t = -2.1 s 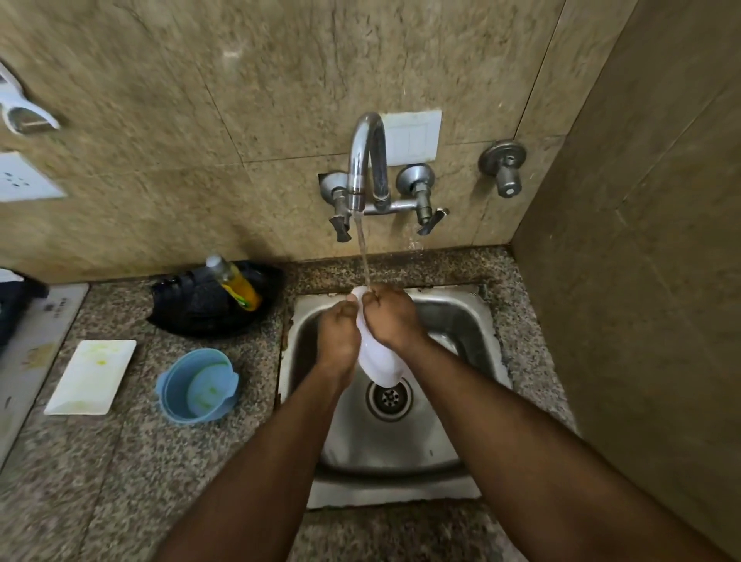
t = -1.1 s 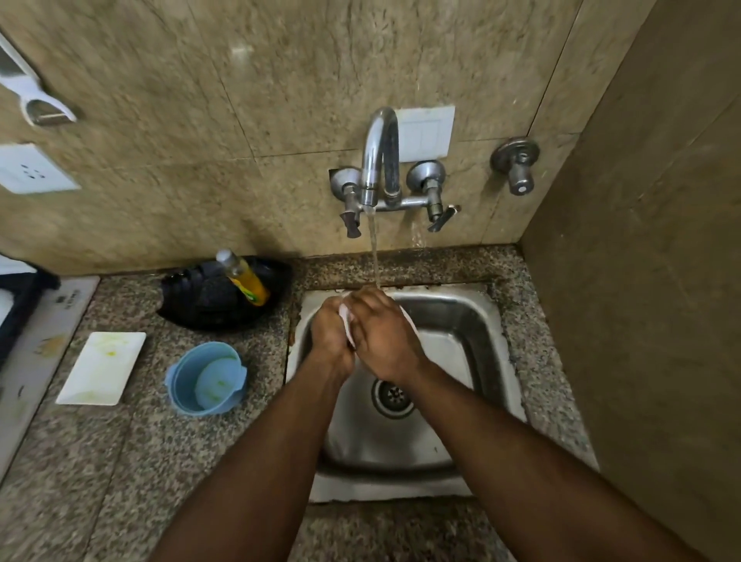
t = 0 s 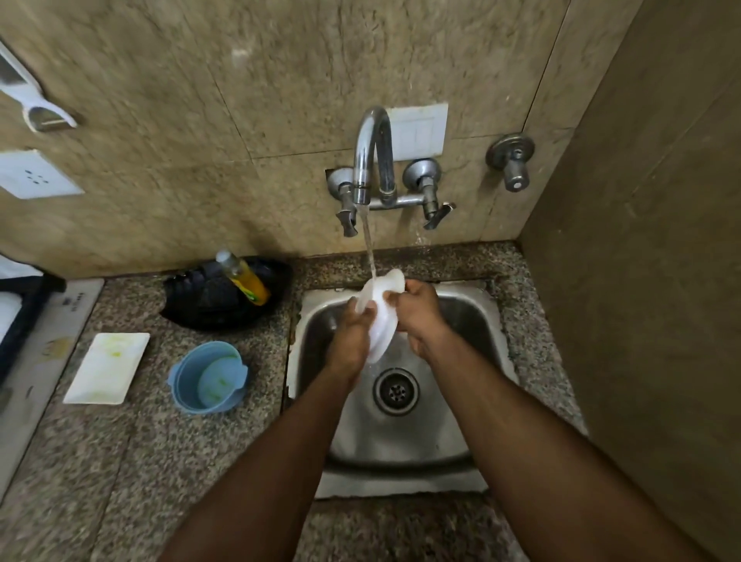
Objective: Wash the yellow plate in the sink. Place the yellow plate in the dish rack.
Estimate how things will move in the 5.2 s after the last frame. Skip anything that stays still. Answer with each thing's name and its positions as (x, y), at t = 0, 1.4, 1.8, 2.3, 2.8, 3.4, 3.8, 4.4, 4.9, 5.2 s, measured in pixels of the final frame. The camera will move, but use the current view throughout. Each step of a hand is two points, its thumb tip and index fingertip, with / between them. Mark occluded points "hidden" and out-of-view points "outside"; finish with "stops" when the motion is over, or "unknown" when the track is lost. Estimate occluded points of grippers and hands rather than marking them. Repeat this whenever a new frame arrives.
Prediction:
yellow-rimmed white plate: (380, 314) (372, 305) (373, 307) (386, 307) (375, 282) (372, 235) (364, 257) (369, 264) (356, 326) (293, 310)
left hand: (375, 301)/(365, 302) (337, 281)/(377, 281) (332, 293)/(373, 285) (349, 326)/(354, 315) (332, 296)/(340, 284) (311, 257)/(318, 245) (307, 275)/(315, 264) (313, 282)/(322, 272) (310, 335)/(313, 315) (237, 335)/(234, 308)
right hand: (384, 298)/(385, 290) (415, 253)/(438, 208) (403, 305)/(416, 284) (426, 294)/(417, 278) (424, 276)/(425, 266) (432, 225)/(433, 214) (419, 247)/(420, 237) (421, 254)/(423, 246) (412, 314)/(400, 329) (345, 317)/(337, 312)

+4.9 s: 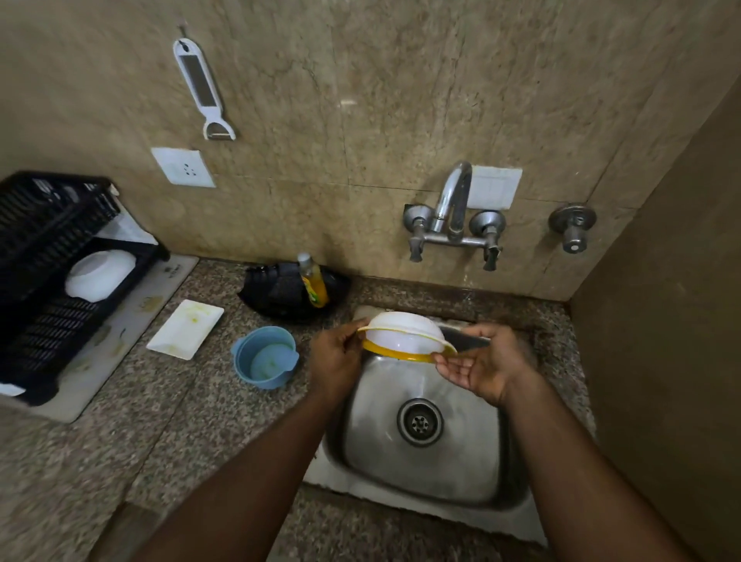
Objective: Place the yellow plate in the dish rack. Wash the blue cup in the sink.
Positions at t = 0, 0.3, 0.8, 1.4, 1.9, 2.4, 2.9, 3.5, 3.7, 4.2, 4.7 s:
yellow-rimmed white plate: (406, 336) (357, 309) (121, 253) (7, 196) (12, 205) (16, 208) (16, 208) (16, 208) (16, 208) hidden hidden
blue plastic cup: (265, 357) (265, 357) (265, 357) (265, 357) (265, 357) (265, 357) (265, 357) (271, 357) (297, 362) (412, 322) (439, 304)
left hand: (367, 333)/(372, 317) (309, 318)/(311, 296) (29, 262)/(22, 263) outside outside outside (166, 294)/(169, 311) (251, 370)/(236, 345) (272, 360)/(257, 354) (387, 331)/(391, 331) (417, 308)/(417, 309)
right hand: (458, 337)/(444, 349) (398, 325)/(393, 319) (151, 255)/(146, 247) (18, 194)/(31, 192) (18, 200)/(35, 200) (25, 198)/(40, 205) (198, 297)/(192, 292) (286, 361)/(295, 359) (314, 372)/(315, 374) (448, 325)/(444, 324) (488, 247)/(491, 263)

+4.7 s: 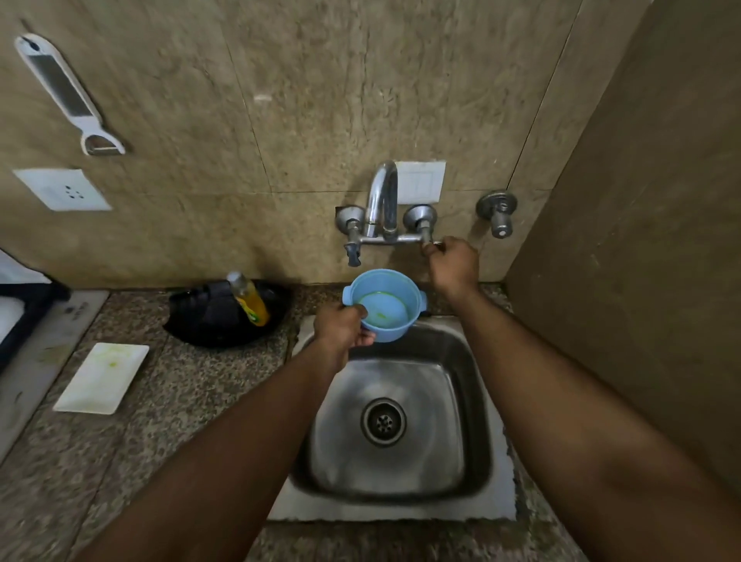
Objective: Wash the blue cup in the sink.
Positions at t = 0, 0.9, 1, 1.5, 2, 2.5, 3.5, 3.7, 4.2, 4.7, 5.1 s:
blue plastic cup: (384, 305) (350, 310) (345, 313) (345, 322) (346, 320) (355, 317) (356, 317) (355, 316) (362, 321) (370, 337) (371, 318)
left hand: (363, 314)/(364, 315) (335, 297)/(329, 297) (335, 311)/(332, 295) (324, 309)/(326, 313) (338, 304)/(338, 311) (350, 297)/(355, 299) (353, 299)/(359, 304) (345, 316)/(332, 306) (349, 309)/(353, 303) (349, 320)/(365, 320) (354, 320)/(353, 309)
right hand: (424, 243)/(429, 258) (370, 342)/(362, 333) (356, 350)/(356, 345) (376, 323)/(370, 308) (369, 306)/(370, 310) (383, 302)/(379, 309) (381, 301)/(381, 311) (385, 302)/(389, 314) (379, 292)/(390, 311) (370, 302)/(370, 302) (393, 291)/(397, 302)

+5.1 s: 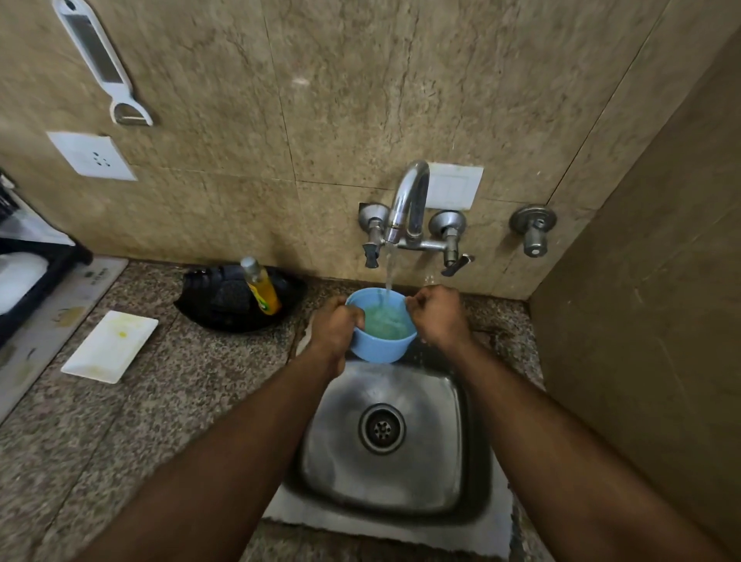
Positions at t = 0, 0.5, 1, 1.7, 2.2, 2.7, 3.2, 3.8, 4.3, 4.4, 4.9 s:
blue plastic cup: (381, 326) (374, 342) (377, 343) (384, 328) (386, 331) (383, 342) (376, 346) (376, 344) (386, 351) (395, 347) (373, 396)
left hand: (363, 326)/(364, 313) (347, 323)/(349, 321) (351, 318)/(360, 323) (374, 304)/(376, 313) (362, 305)/(375, 317) (364, 314)/(374, 323) (362, 334)/(365, 328) (361, 332)/(363, 332) (367, 345)/(365, 344) (373, 354)/(376, 343) (368, 358)/(368, 374)
right hand: (408, 299)/(412, 311) (387, 311)/(404, 324) (375, 307)/(391, 323) (400, 355)/(393, 341) (369, 376)/(354, 350) (383, 375)/(386, 346) (378, 380)/(380, 373) (369, 368)/(361, 346) (397, 389)/(401, 393) (407, 382)/(410, 386) (376, 405)/(378, 401)

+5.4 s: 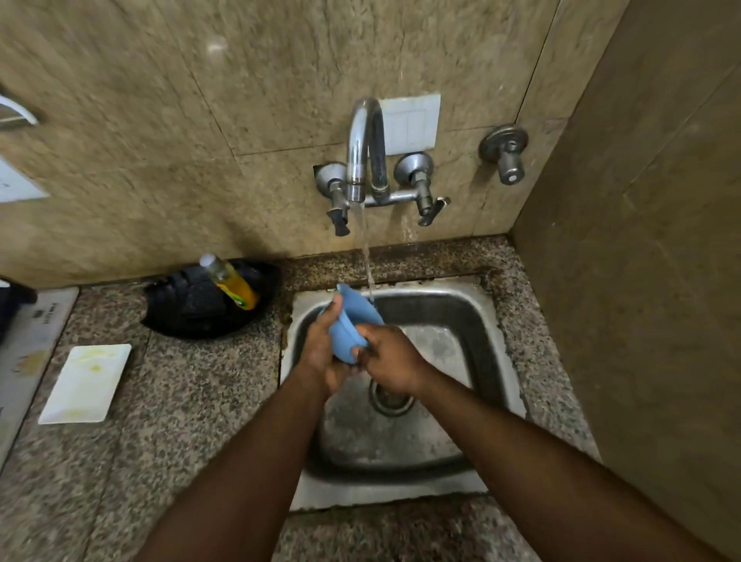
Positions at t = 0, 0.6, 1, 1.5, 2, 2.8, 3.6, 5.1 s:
blue plastic cup: (354, 324) (361, 284) (362, 278) (365, 281) (362, 295) (349, 293) (361, 296) (380, 318)
left hand: (342, 302)/(366, 317) (343, 274)/(359, 274) (324, 268)/(353, 272) (343, 278)/(363, 272) (344, 273)/(367, 277) (320, 283)/(350, 278) (329, 279)/(367, 282) (359, 303)/(357, 296)
right hand: (353, 349)/(345, 341) (371, 315)/(372, 308) (340, 337)/(329, 283) (358, 314)/(362, 311) (399, 337)/(388, 308) (374, 327)/(374, 326) (364, 340)/(376, 324) (396, 297)/(399, 293)

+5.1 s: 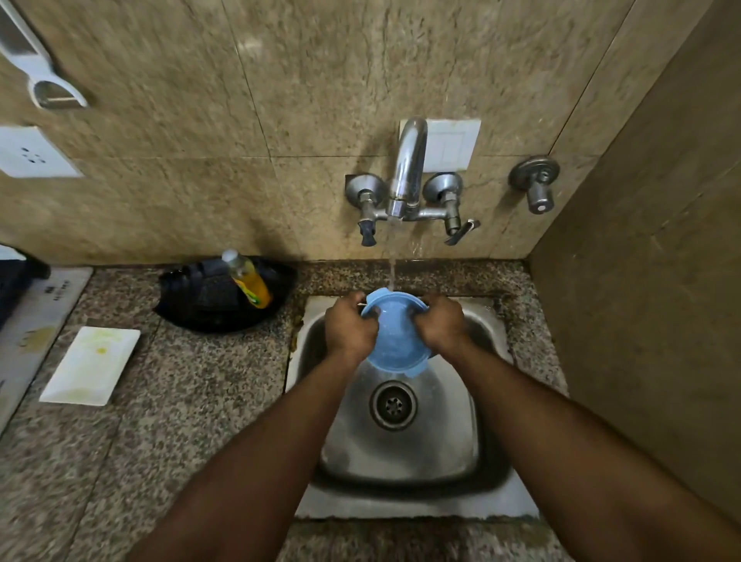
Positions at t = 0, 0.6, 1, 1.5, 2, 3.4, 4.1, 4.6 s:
blue plastic cup: (395, 331) (389, 325) (404, 311) (402, 316) (380, 335) (377, 349) (378, 358) (377, 344)
left hand: (376, 313)/(374, 307) (379, 311)/(368, 327) (390, 333)/(387, 310) (374, 299)/(400, 317) (372, 303)/(387, 307) (374, 301)/(395, 312) (369, 277)/(393, 293) (361, 271)/(397, 293)
right hand: (413, 311)/(415, 308) (419, 325)/(419, 302) (424, 312)/(418, 312) (392, 327)/(423, 292) (380, 315)/(385, 295) (378, 311)/(384, 311) (373, 308)/(379, 305) (377, 297)/(383, 305)

